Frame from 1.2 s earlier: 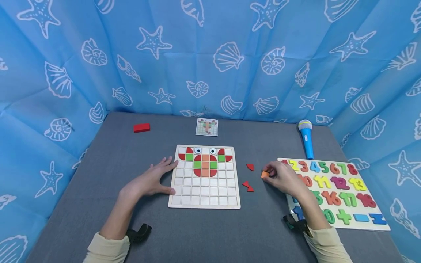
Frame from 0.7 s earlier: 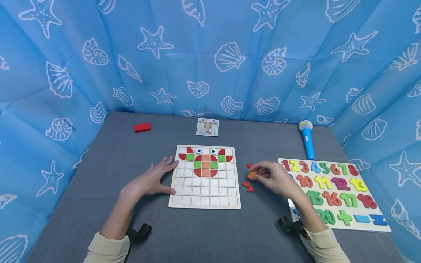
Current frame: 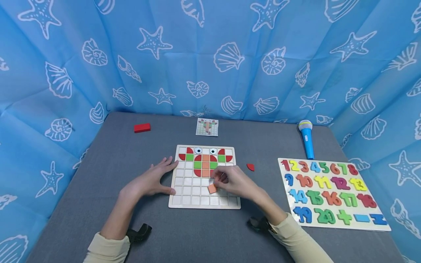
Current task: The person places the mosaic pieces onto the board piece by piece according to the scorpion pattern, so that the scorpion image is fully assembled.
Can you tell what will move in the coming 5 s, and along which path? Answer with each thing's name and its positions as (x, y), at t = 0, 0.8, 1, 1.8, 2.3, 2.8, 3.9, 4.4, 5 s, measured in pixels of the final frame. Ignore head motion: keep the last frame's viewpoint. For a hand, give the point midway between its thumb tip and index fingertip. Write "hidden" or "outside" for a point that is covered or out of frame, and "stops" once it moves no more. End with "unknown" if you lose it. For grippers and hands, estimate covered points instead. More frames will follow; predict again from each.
orange square tile: (212, 188) (207, 183) stops
red quarter-circle tile: (251, 167) (251, 167) (251, 167) (251, 167) (251, 167) (250, 165) (205, 191) stops
right hand: (218, 182) (211, 183) (209, 182) (212, 180) (249, 166) (253, 166) (210, 194) (216, 191) (249, 182)

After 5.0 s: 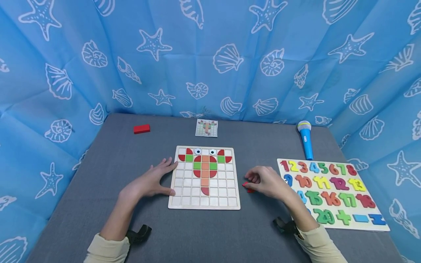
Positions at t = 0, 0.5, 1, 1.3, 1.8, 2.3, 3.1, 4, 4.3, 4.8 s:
red triangle tile: (245, 185) (246, 184) (243, 182) (225, 188) (214, 193) stops
red triangle tile: (250, 191) hidden hidden hidden hidden hidden (251, 190) (225, 198) (212, 201) hidden
right hand: (249, 183) (249, 184) (247, 182) (230, 188) (217, 192) (218, 191) (254, 191) (229, 199) (218, 201) unknown

